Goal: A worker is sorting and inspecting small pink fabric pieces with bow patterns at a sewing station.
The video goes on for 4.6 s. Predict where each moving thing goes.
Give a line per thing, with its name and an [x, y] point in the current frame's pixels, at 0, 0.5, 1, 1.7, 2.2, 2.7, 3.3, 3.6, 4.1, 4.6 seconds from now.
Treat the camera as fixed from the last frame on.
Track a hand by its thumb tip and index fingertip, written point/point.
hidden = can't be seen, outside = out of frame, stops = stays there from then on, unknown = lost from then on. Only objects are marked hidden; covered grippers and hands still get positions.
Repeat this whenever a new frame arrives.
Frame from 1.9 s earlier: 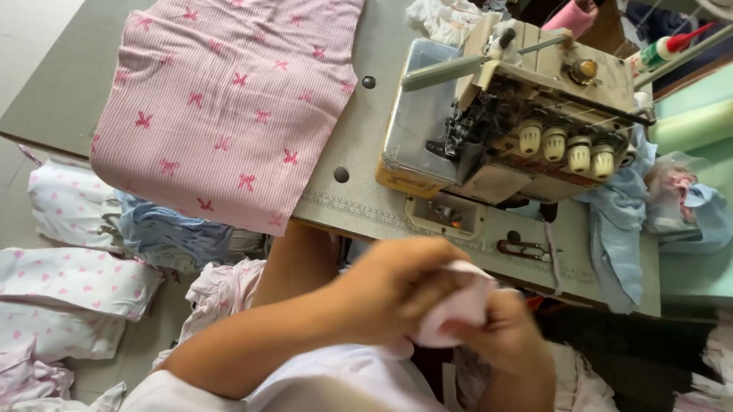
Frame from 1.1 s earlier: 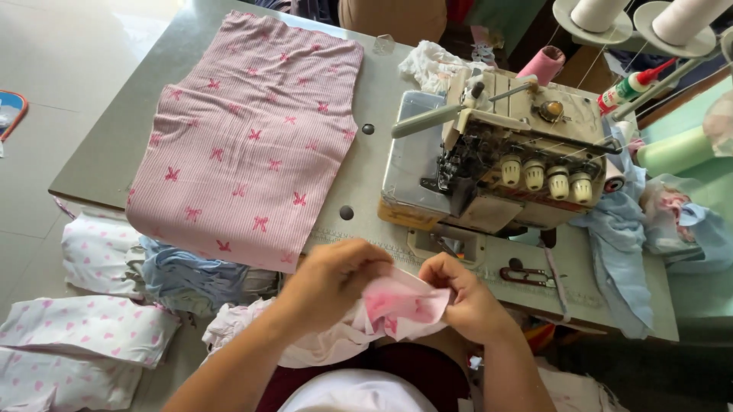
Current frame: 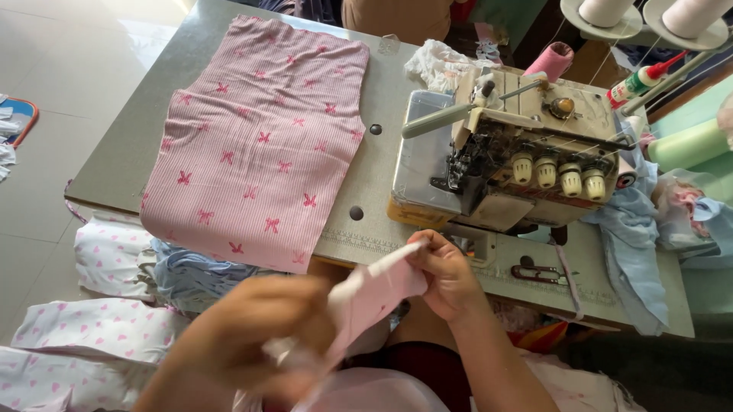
pale pink bow-print pants: [366, 303] [344, 318] [287, 300] [400, 290] [417, 286] [413, 251] [407, 207] [406, 224] [401, 237] [409, 211]
left hand: [310, 369]/[307, 364] [394, 278]/[407, 242] [281, 241]/[280, 234] [435, 177]/[433, 175] [448, 188]/[446, 184] [443, 151]/[440, 130] [371, 310]/[363, 306] [364, 295]/[367, 285] [354, 312]/[352, 315] [363, 273]/[356, 244]
right hand: [414, 253]/[415, 246] [402, 300]/[394, 266] [320, 313]/[319, 304] [401, 375]/[397, 362] [420, 364]/[412, 351] [417, 339]/[415, 334] [396, 313]/[397, 304] [412, 322]/[405, 314] [419, 341]/[425, 349] [439, 283]/[443, 279]

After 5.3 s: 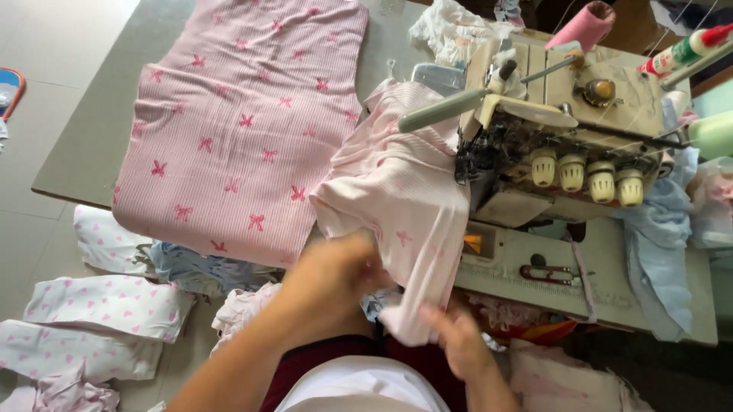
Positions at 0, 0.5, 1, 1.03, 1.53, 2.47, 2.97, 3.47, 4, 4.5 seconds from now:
pale pink bow-print pants: [403, 200] [409, 211] [409, 252] [408, 252] [423, 230] [407, 260] [423, 247] [409, 224] [399, 161] [357, 118]
left hand: [371, 274]/[371, 267] [342, 345]/[358, 318] [333, 386]/[328, 359] [331, 390]/[324, 359] outside [391, 298]/[382, 261] [400, 255]/[388, 226] [399, 142]/[390, 101] [383, 43]/[355, 10] [334, 35]/[302, 6]
right hand: [427, 305]/[416, 299] [415, 409]/[411, 389] outside outside outside outside unknown

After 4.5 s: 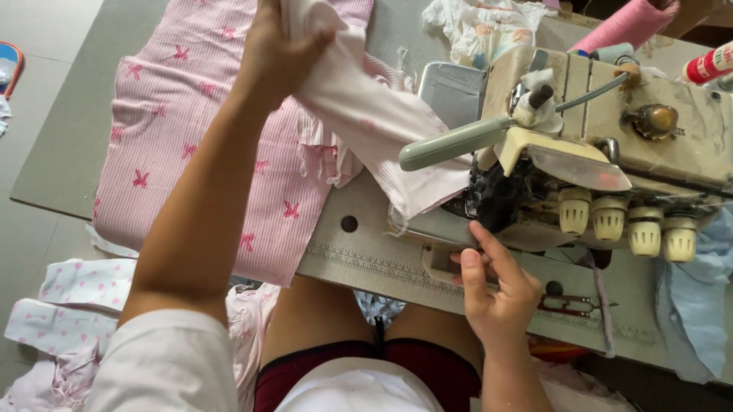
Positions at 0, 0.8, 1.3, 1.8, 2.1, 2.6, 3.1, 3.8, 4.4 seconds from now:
pale pink bow-print pants: [361, 120] [417, 265] outside stops
pink bow-print fabric panel: hidden hidden hidden [263, 309] [291, 344] [338, 355] [354, 281] [363, 228] [388, 233]
left hand: [331, 39]/[293, 2] outside [264, 296]/[262, 295] [272, 290]/[274, 288] [351, 401]/[353, 398] [320, 314]/[320, 306] [202, 198]/[194, 194] [497, 301]/[507, 239] [249, 314]/[256, 313]
right hand: [473, 256]/[475, 233] outside/[443, 386] unknown

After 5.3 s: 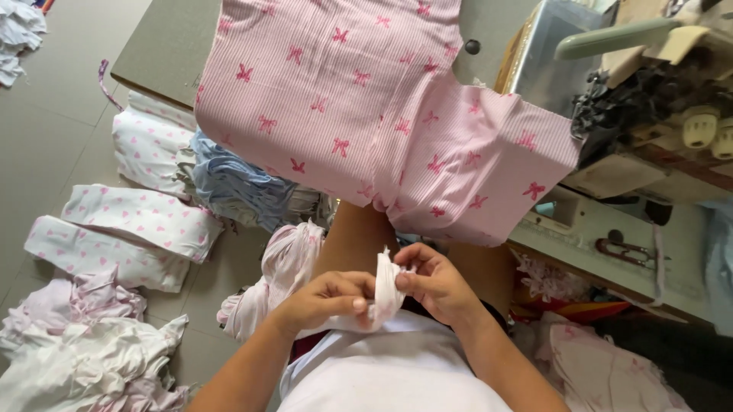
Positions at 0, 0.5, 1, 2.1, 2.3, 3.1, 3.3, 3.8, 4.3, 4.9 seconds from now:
pink bow-print fabric panel: [475, 160] [475, 160] [475, 160] [469, 193] [479, 198] [456, 187] [456, 188] [463, 168] [455, 176] [472, 143]
pink bow-print fabric panel: [378, 295] [479, 320] [473, 339] [478, 184] [493, 187] [475, 166] [475, 167] [472, 158] [458, 166] [476, 132]
left hand: [361, 304]/[368, 317] [466, 299]/[482, 286] [413, 286]/[410, 291] [629, 136]/[627, 133] [645, 122]/[639, 119] [598, 104]/[593, 108] [597, 99]/[590, 104] [520, 187]/[531, 184] [481, 275]/[492, 252] [528, 196]/[563, 186]
right hand: [396, 281]/[397, 259] [539, 301]/[518, 288] [622, 364]/[614, 329] [516, 220]/[514, 211] [537, 243]/[527, 236] [540, 237]/[523, 242] [540, 230]/[525, 234] [492, 254]/[500, 246] [508, 287]/[496, 280] [528, 248]/[508, 247]

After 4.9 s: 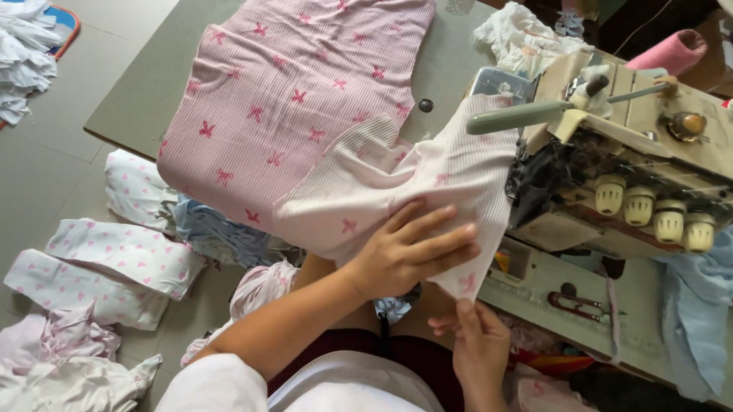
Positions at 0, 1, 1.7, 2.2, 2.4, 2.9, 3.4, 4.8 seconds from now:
pink bow-print fabric panel: [418, 195] [385, 249] [418, 281] [411, 287] [408, 280] [427, 319] [352, 263] [399, 252]
pink bow-print fabric panel: [407, 189] [379, 249] [417, 282] [411, 287] [408, 280] [426, 321] [353, 266] [400, 252]
left hand: [447, 256]/[476, 248] [416, 306]/[433, 296] [383, 229]/[388, 225] [363, 251]/[374, 244] [342, 234]/[351, 229] [424, 283]/[437, 282] [193, 57]/[156, 14] [498, 181]/[491, 187]
right hand: [463, 302]/[449, 300] [509, 237]/[491, 238] [495, 291]/[501, 269] [479, 311]/[483, 295] [499, 318]/[506, 306] [442, 408]/[504, 315] [546, 350]/[538, 344] [480, 290]/[475, 281]

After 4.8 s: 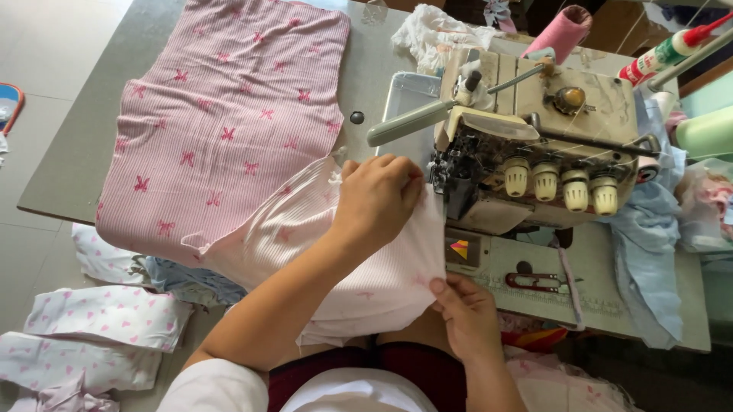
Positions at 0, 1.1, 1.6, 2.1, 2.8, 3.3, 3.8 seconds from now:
pink bow-print fabric panel: [349, 263] [349, 241] [350, 216] [333, 235] [412, 328] [387, 393] [339, 373]
pink bow-print fabric panel: [349, 263] [349, 241] [350, 216] [333, 235] [412, 328] [387, 393] [339, 373]
left hand: [419, 179]/[417, 185] [393, 348]/[394, 325] [380, 280]/[406, 273] [384, 179]/[405, 163] [394, 298]/[406, 290] [204, 401]/[258, 377] [289, 348]/[288, 335]
right hand: [436, 284]/[433, 276] [415, 333]/[413, 321] [427, 304]/[444, 269] [427, 226]/[432, 202] [442, 332]/[433, 321] [535, 387]/[524, 364] [401, 334]/[398, 326]

